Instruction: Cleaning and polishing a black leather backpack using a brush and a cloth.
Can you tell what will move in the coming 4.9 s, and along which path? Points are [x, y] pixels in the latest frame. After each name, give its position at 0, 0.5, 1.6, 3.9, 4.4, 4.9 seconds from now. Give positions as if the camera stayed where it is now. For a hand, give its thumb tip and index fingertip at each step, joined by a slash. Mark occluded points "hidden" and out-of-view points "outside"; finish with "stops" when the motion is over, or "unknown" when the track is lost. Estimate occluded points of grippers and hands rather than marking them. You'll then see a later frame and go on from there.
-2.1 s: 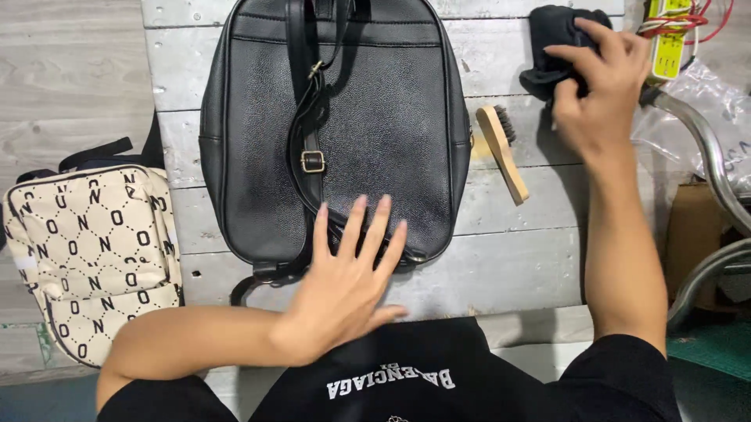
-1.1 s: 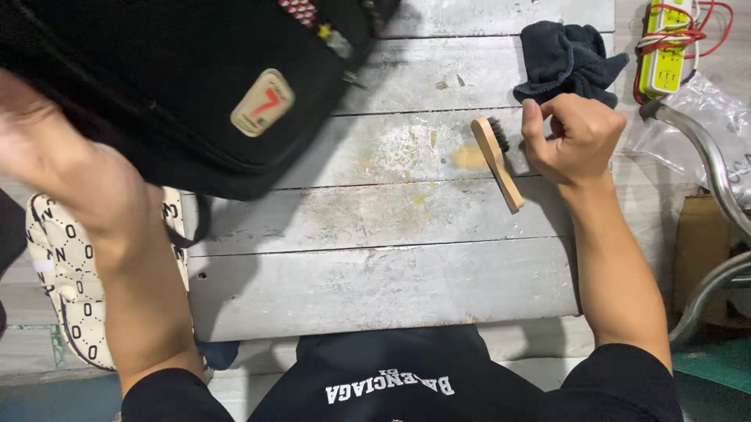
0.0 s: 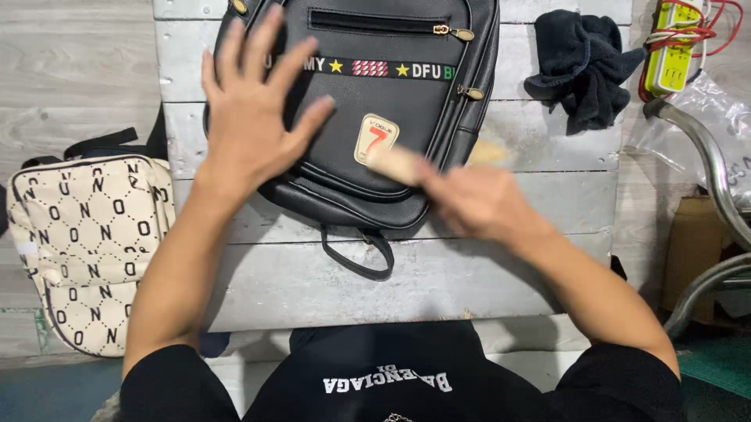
black leather backpack: [352, 94] [352, 94] [352, 94] hidden hidden [390, 109]
wooden-handled brush: [417, 172] [431, 144] [435, 123] [458, 133] [485, 109] [397, 188]
left hand: [329, 109]/[313, 50] [339, 113]/[324, 50] [317, 89]/[258, 24] unknown
right hand: [449, 184]/[431, 164] [460, 161]/[439, 134] [468, 137]/[441, 115] [481, 152]/[466, 125] [492, 122]/[485, 92] [440, 199]/[391, 172]

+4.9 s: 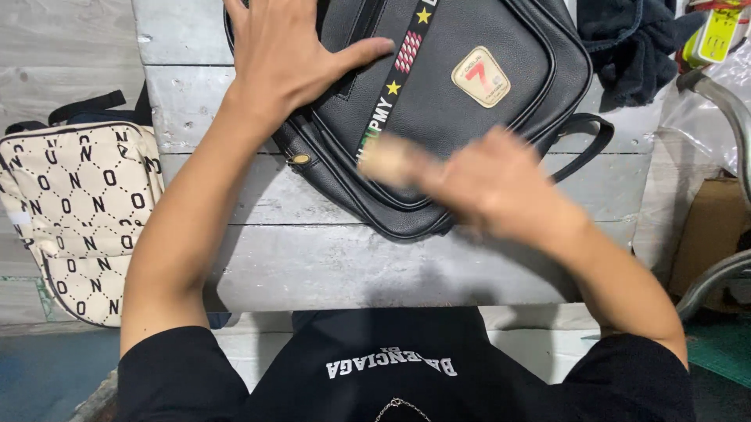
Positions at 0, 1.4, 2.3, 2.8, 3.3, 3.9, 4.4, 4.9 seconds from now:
wooden-handled brush: [411, 169] [534, 102] [416, 192] [420, 164] [507, 58] [404, 189] [446, 94] outside
left hand: [390, 42]/outside [397, 52]/outside [396, 51]/outside [394, 52]/outside [394, 52]/outside [392, 51]/outside [379, 25]/outside [358, 4]/outside
right hand: [459, 183]/[406, 152] [547, 144]/[545, 91] [437, 222]/[419, 186] [448, 186]/[422, 154] [513, 76]/[510, 48] [424, 211]/[406, 180] [481, 115]/[458, 99] [512, 37]/outside

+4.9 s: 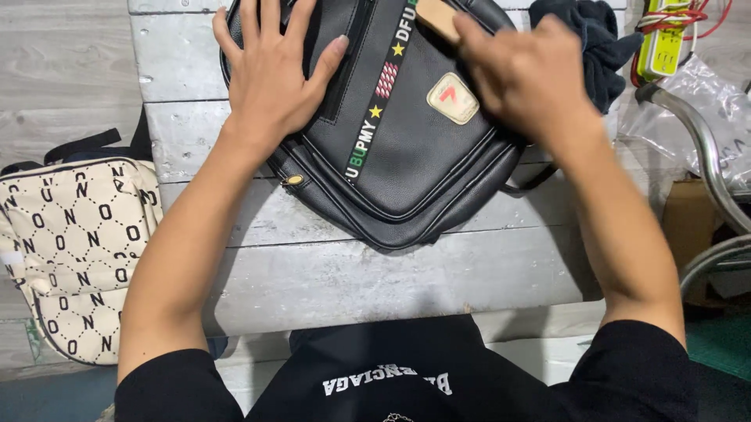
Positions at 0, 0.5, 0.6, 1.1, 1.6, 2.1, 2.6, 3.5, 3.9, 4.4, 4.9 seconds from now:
wooden-handled brush: [452, 28] [430, 162] [406, 216] [484, 117] [480, 98] [395, 96] [310, 19] [319, 23] stops
dark cloth: [596, 53] [596, 53] [596, 53] [596, 53] [596, 53] [596, 53] [570, 38] [413, 90] [473, 72] [423, 100] [390, 80]
left hand: [344, 39]/outside [343, 42]/outside [344, 42]/outside [344, 41]/outside [339, 39]/outside [365, 111]/[374, 86] [312, 35]/[291, 35] [328, 31]/[292, 43] [330, 33]/[293, 43] stops
right hand: [480, 61]/[457, 25] [461, 181]/[437, 151] [433, 232]/[408, 210] [514, 147]/[493, 109] [498, 134]/[489, 89] [422, 140]/[448, 61] [585, 31]/[592, 3] [428, 126]/[418, 112] [479, 108]/[461, 82] [447, 120]/[425, 109] [418, 114]/[393, 94]

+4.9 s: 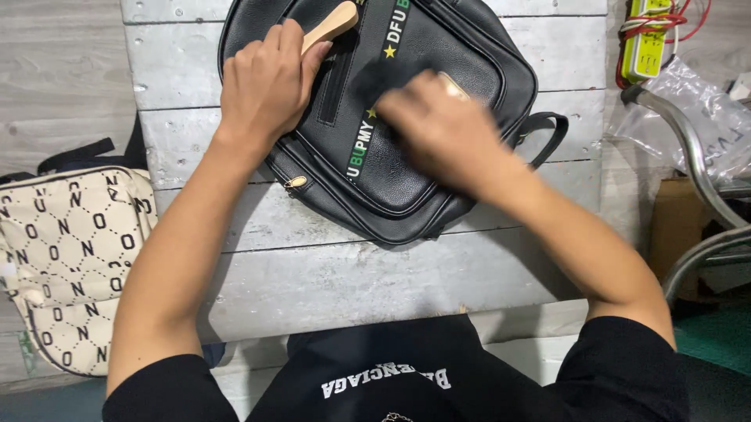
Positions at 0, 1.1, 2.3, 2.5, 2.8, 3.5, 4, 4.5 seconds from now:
dark cloth: [383, 87] [566, 68] stops
smartphone: hidden hidden [621, 224] [627, 224] [629, 224] [610, 233] [663, 205] [610, 228]
left hand: [327, 44]/[291, 50] [318, 42]/[291, 52] stops
right hand: [411, 120]/[386, 100] [565, 61]/[576, 10] [589, 231]/[638, 239] [593, 228]/[639, 240] [595, 226]/[642, 237] [591, 246]/[610, 253] [622, 211]/[678, 221] [591, 245]/[610, 247]

